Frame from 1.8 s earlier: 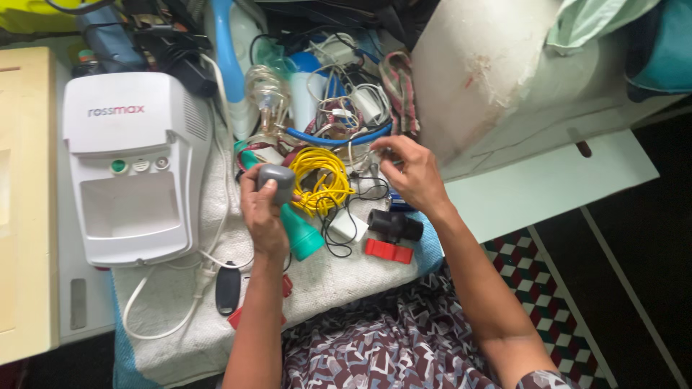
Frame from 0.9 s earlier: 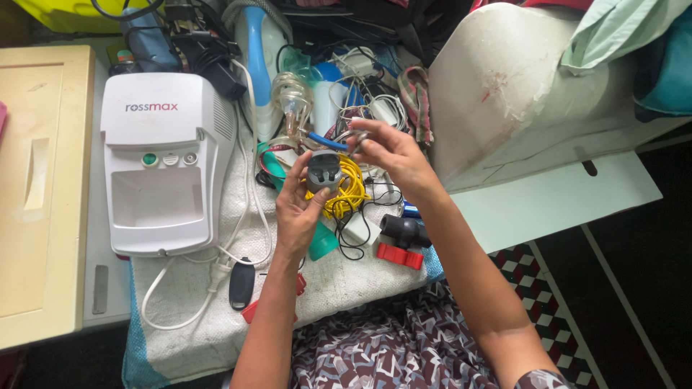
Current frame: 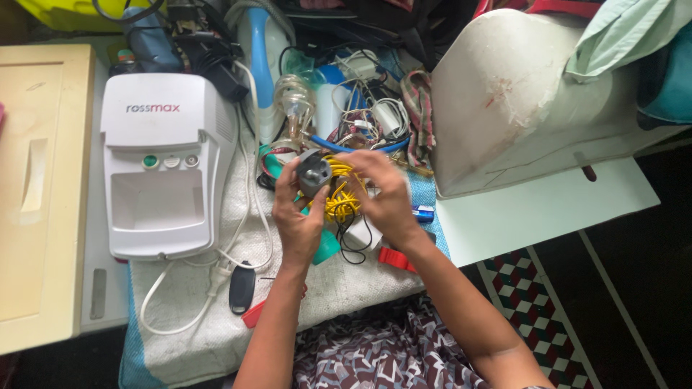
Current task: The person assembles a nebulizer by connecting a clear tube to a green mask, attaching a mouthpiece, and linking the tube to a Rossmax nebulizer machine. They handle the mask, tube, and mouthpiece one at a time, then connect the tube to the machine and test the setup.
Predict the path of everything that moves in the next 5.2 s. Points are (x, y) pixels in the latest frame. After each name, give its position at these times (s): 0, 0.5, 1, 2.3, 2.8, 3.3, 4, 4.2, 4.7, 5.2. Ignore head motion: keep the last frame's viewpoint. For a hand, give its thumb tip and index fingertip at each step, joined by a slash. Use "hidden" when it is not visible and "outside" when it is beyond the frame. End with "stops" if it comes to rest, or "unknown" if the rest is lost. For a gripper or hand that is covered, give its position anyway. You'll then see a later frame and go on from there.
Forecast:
grey earbud case: (314, 174) (309, 176) (317, 176) (276, 160) (233, 16) (226, 31) stops
green nebulizer mask: (299, 67) (299, 67) (299, 67) (299, 67) (299, 67) (299, 67) (208, 77) (117, 81) outside (80, 132)
clear plastic tube: (294, 100) (294, 100) (294, 100) (294, 100) (294, 100) (294, 100) (254, 118) (195, 108) (197, 176) (215, 162)
small earbud: hidden (395, 171) (333, 165) hidden hidden hidden hidden hidden hidden hidden
left hand: (325, 187)/(295, 155) (324, 190)/(291, 156) (329, 193)/(300, 160) (286, 172)/(262, 145) (243, 30)/outside (305, 110)/(272, 63) (275, 136)/(253, 116) (221, 130)/(195, 111) (173, 189)/(160, 155) (216, 189)/(186, 170)
right hand: (347, 176)/(343, 156) (387, 180)/(393, 166) (329, 173)/(339, 155) (349, 174)/(346, 155) (347, 171)/(343, 160) (349, 171)/(345, 160) (348, 165)/(348, 150) (362, 161)/(363, 146) (290, 229)/(293, 160) (359, 126)/(351, 122)

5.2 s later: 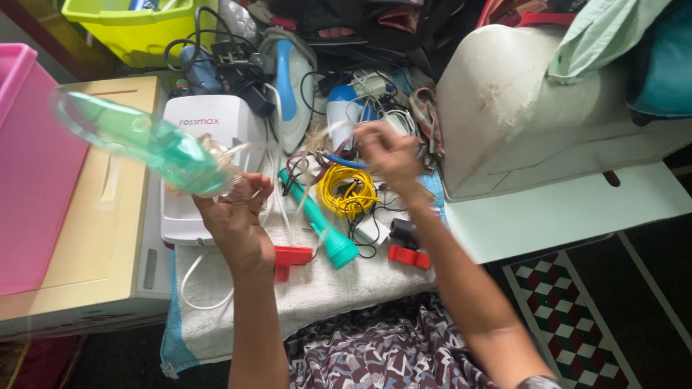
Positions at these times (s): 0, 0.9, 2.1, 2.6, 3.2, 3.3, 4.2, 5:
green nebulizer mask: (146, 140) (325, 160) (276, 142) (298, 142) (240, 143) (252, 154) (227, 157) (239, 127)
clear plastic tube: (240, 164) (321, 173) (298, 177) (289, 180) (335, 161) (358, 157) (390, 244) (314, 156)
left hand: (240, 183)/(218, 170) (290, 210)/(285, 178) (275, 206)/(281, 194) (298, 200)/(271, 186) (243, 212)/(219, 197) (243, 208)/(214, 189) (232, 212)/(201, 190) (241, 193)/(241, 181)
right hand: (360, 134)/(354, 132) (375, 166)/(366, 159) (360, 156)/(344, 123) (322, 205)/(326, 192) (397, 146)/(386, 138) (404, 150)/(393, 144) (413, 247)/(378, 238) (341, 136)/(331, 114)

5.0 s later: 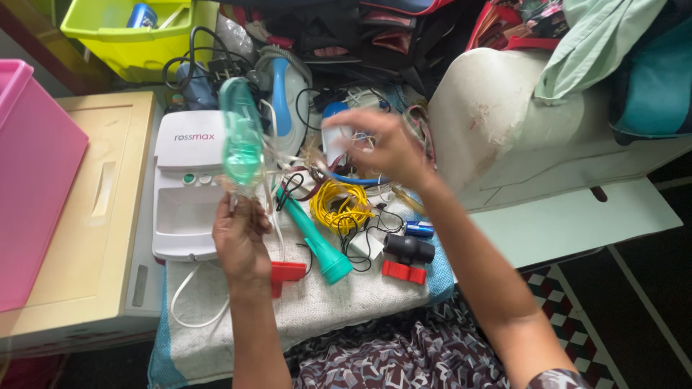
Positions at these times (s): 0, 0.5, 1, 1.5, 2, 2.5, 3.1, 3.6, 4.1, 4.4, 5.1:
green nebulizer mask: (241, 135) (252, 136) (200, 127) (214, 158) (248, 126) (267, 128) (254, 146) (271, 158) (316, 210) (228, 158) (285, 145)
clear plastic tube: (314, 164) (298, 202) (341, 172) (399, 155) (293, 175) (293, 200) (382, 210) (388, 146) (402, 121) (381, 160) (365, 172)
left hand: (242, 199)/(241, 188) (246, 196)/(222, 175) (209, 195)/(181, 181) (187, 216)/(174, 192) (239, 192)/(215, 174) (254, 199)/(231, 170) (228, 205)/(205, 179) (232, 216)/(216, 186) (252, 242)/(254, 210) (196, 220)/(198, 201) (263, 203)/(258, 187)
right hand: (341, 146)/(331, 124) (312, 203)/(305, 188) (369, 164)/(359, 155) (424, 101)/(425, 94) (316, 215)/(295, 171) (298, 221)/(299, 212) (392, 197)/(383, 195) (451, 109)/(438, 109) (440, 76)/(438, 76) (410, 115)/(415, 114) (299, 203)/(300, 188)

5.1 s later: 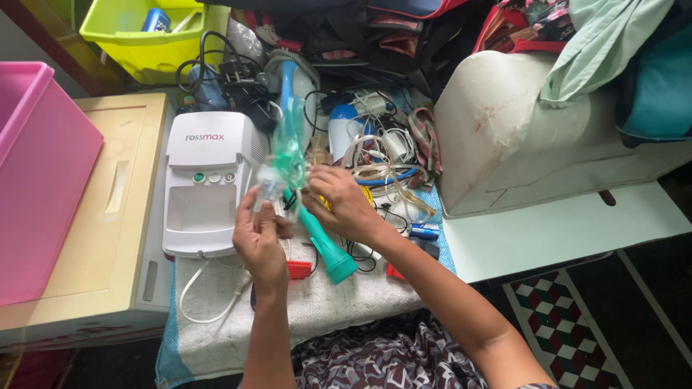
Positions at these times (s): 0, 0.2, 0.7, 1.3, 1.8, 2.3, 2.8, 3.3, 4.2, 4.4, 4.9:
green nebulizer mask: (289, 146) (297, 151) (302, 157) (206, 115) (223, 136) (245, 164) (234, 162) (243, 168) (281, 145) (290, 151) (290, 165)
clear plastic tube: (368, 173) (362, 174) (365, 153) (346, 172) (366, 174) (362, 189) (363, 193) (368, 191) (375, 184) (374, 182) (372, 179)
left hand: (267, 203)/(262, 187) (276, 208)/(257, 179) (283, 203)/(267, 179) (234, 183)/(238, 169) (284, 185)/(285, 165) (275, 173)/(281, 167) (257, 158)/(264, 167) (238, 183)/(290, 169) (306, 187)/(320, 176) (302, 184)/(323, 178) (307, 189)/(325, 185)
right hand: (301, 203)/(303, 189) (305, 223)/(315, 216) (325, 164)/(327, 155) (353, 168)/(349, 138) (311, 202)/(314, 191) (307, 216)/(311, 213) (291, 219)/(302, 222) (299, 226)/(307, 218) (327, 211)/(334, 198) (324, 207)/(333, 194) (319, 206)/(327, 192)

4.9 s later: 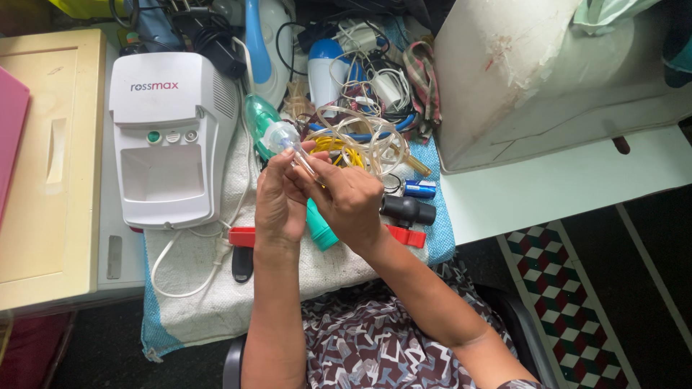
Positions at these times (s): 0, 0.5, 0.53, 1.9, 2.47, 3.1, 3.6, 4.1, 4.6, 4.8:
green nebulizer mask: (264, 123) (248, 85) (245, 81) (240, 84) (249, 81) (211, 142) (193, 165) (171, 187) (184, 185) (195, 167)
clear plastic tube: (362, 138) (364, 142) (363, 142) (368, 146) (367, 147) (380, 163) stops
left hand: (286, 153)/(307, 146) (290, 159)/(302, 143) (290, 160)/(300, 140) (295, 166)/(299, 138) (295, 164)/(301, 137) (208, 155)/(247, 145) (195, 167)/(235, 153) (202, 188)/(229, 165) (183, 172)/(220, 138) (181, 175)/(230, 135)
right hand: (300, 173)/(309, 157) (306, 183)/(311, 166) (306, 183)/(311, 166) (318, 182)/(321, 161) (319, 178)/(324, 159) (294, 196)/(295, 177) (291, 207)/(288, 188) (286, 215)/(283, 202) (302, 200)/(300, 185) (302, 196)/(304, 181)

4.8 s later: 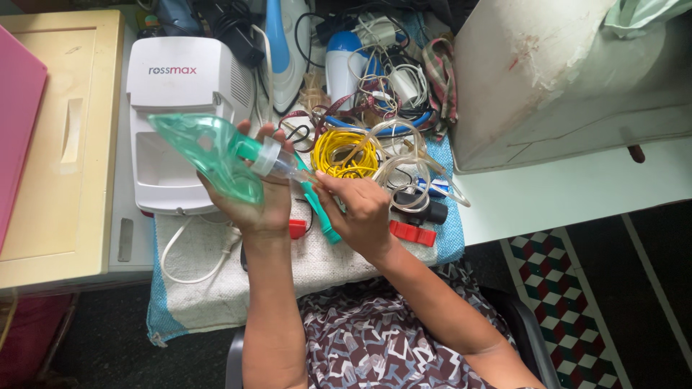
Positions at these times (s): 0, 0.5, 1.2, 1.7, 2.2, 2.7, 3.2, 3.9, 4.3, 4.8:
green nebulizer mask: (211, 153) (210, 144) (238, 94) (295, 125) (284, 139) (273, 135) (302, 131) (314, 139) (296, 131) (288, 105)
pink checked cloth: (440, 82) (440, 82) (440, 82) (440, 82) (440, 82) (440, 82) (431, 50) (344, 179) (337, 142) (326, 162)
left hand: (197, 161)/(247, 123) (235, 141)/(255, 143) (205, 111)/(246, 97) (272, 137)/(303, 130) (269, 144)/(293, 134) (252, 143)/(276, 139) (284, 162)/(295, 119) (302, 145)/(294, 134) (279, 143)/(292, 141) (301, 147)/(293, 131)
right hand: (316, 189)/(319, 174) (296, 199)/(300, 189) (347, 95)/(346, 81) (320, 142)/(311, 104) (327, 167)/(316, 119) (337, 182)/(329, 145) (442, 83)/(436, 49) (348, 163)/(338, 141) (344, 177)/(331, 156) (332, 189)/(321, 178)

